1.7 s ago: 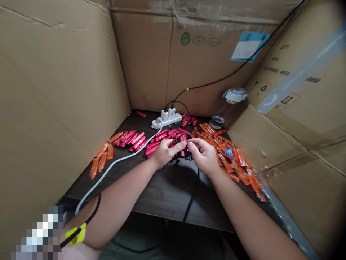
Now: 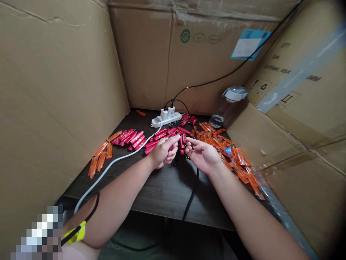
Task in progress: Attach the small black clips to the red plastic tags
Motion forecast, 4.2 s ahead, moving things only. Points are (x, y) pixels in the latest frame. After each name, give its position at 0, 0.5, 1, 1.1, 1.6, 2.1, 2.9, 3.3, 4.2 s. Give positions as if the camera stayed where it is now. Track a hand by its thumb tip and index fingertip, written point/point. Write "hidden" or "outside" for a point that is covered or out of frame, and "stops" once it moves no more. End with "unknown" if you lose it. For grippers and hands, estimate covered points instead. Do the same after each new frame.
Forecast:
red plastic tag: (172, 147) (173, 149) (174, 148) (174, 149) (179, 150) (179, 150) (179, 151) (178, 152) (174, 148)
small black clip: hidden hidden (188, 142) (189, 142) (190, 140) (195, 139) (185, 144) (184, 145) hidden
left hand: (180, 135)/(175, 147) (179, 135)/(179, 150) (178, 138)/(178, 151) (179, 139)/(178, 151) (182, 141)/(181, 154) (184, 142)/(182, 155) (183, 140)/(183, 157) (183, 139)/(182, 156) (178, 135)/(180, 152)
right hand: (194, 149)/(188, 138) (189, 141)/(186, 141) (190, 137)/(188, 142) (193, 135)/(189, 140) (193, 141)/(189, 136) (197, 138)/(194, 135) (189, 145)/(186, 141) (186, 147)/(183, 143) (187, 145)/(183, 140)

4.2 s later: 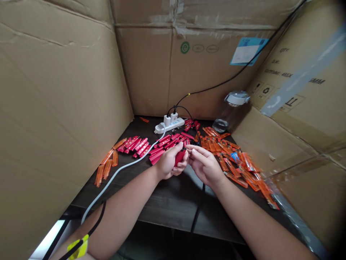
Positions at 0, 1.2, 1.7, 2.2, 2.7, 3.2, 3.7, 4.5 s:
red plastic tag: (180, 156) hidden hidden (148, 147) stops
red plastic tag: hidden hidden hidden (164, 140) (168, 141) (166, 141) (169, 143) (171, 145)
left hand: (183, 141)/(185, 158) (156, 143)/(155, 143) (160, 155)/(159, 154) (167, 135)/(167, 136) (171, 143)/(173, 143) (170, 141)/(172, 138) (173, 143)/(174, 144) (176, 145)/(175, 148)
right hand: (193, 151)/(188, 147) (191, 147)/(189, 150) (189, 149)/(187, 152) (191, 161)/(188, 162) (192, 155)/(190, 156) (195, 159)/(196, 163) (196, 164)/(198, 167) (197, 164)/(197, 162)

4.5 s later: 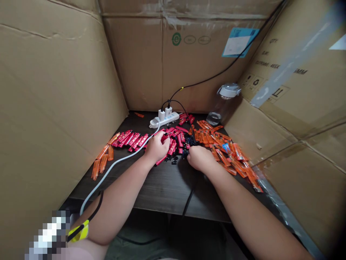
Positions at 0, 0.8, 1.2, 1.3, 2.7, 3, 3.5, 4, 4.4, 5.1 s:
red plastic tag: (164, 138) (170, 142) (171, 143) (172, 144) (175, 144) (175, 145) (176, 145) stops
left hand: (169, 138)/(168, 141) (181, 143)/(179, 144) (182, 143)/(178, 146) (182, 145)/(179, 148) (183, 147)/(182, 143) (183, 147)/(183, 141) (182, 147)/(184, 139) (185, 148)/(187, 140) (186, 151)/(188, 141) (186, 152)/(189, 142)
right hand: (190, 155)/(190, 154) (180, 143)/(183, 148) (180, 144)/(181, 143) (182, 142)/(181, 141) (184, 141)/(185, 141) (183, 143)/(182, 145) (184, 143)/(182, 146) (185, 143)/(184, 145) stops

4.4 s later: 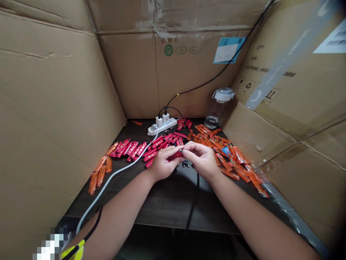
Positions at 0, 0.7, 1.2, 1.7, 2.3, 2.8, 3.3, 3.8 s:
red plastic tag: (177, 154) (176, 155) (156, 141) (165, 145) (174, 149) stops
left hand: (185, 158)/(187, 148) (185, 160)/(188, 149) (164, 137)/(161, 142) (172, 144)/(172, 144) (179, 151)/(181, 145) (181, 153)/(182, 145) stops
right hand: (184, 152)/(184, 152) (183, 153)/(184, 153) (177, 172)/(173, 168) (180, 152)/(178, 152) (183, 147)/(182, 143) (181, 151)/(181, 148) (181, 151)/(182, 148) (180, 152)/(180, 150)

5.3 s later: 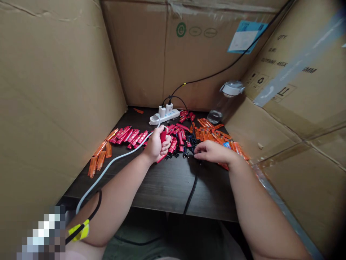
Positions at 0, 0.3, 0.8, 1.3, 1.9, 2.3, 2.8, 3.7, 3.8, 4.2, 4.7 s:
red plastic tag: (163, 136) (166, 139) (167, 138) (166, 139) (167, 140) (169, 143) (176, 147) (180, 146) (179, 146) (175, 144) (174, 144)
left hand: (165, 125)/(167, 135) (169, 125)/(170, 137) (168, 125)/(172, 135) (168, 125)/(172, 135) (169, 128)/(173, 138) (172, 130)/(175, 142) (180, 134)/(183, 147) (182, 136)/(178, 149) (182, 136)/(177, 149) (178, 133)/(179, 147) (177, 133)/(178, 146)
right hand: (195, 157)/(195, 157) (198, 159)/(198, 158) (198, 151)/(198, 154) (196, 150)/(195, 152) (195, 151)/(193, 151) (192, 152)/(189, 152) (187, 143)/(187, 139) (184, 144)/(181, 143) (183, 144)/(180, 143) (183, 144)/(180, 141) (185, 143)/(182, 140)

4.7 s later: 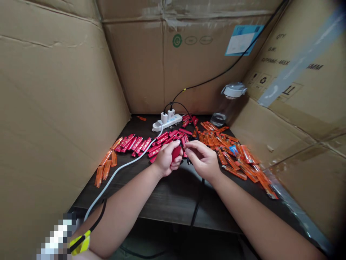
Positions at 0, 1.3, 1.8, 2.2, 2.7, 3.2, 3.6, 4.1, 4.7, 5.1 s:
red plastic tag: (176, 152) hidden (145, 146) stops
red plastic tag: hidden hidden hidden hidden (166, 135) (170, 139) (173, 142) (179, 145) stops
left hand: (179, 140)/(181, 153) (145, 137)/(145, 136) (168, 165)/(163, 165) (171, 164)/(166, 164) (170, 140)/(169, 139) unknown
right hand: (187, 150)/(184, 147) (187, 150)/(184, 148) (186, 151)/(183, 149) (186, 151)/(183, 149) (177, 168)/(171, 163) (181, 155)/(177, 154) (185, 147)/(185, 145) (188, 147)/(184, 143) (188, 147)/(188, 145) (191, 146)/(188, 144)

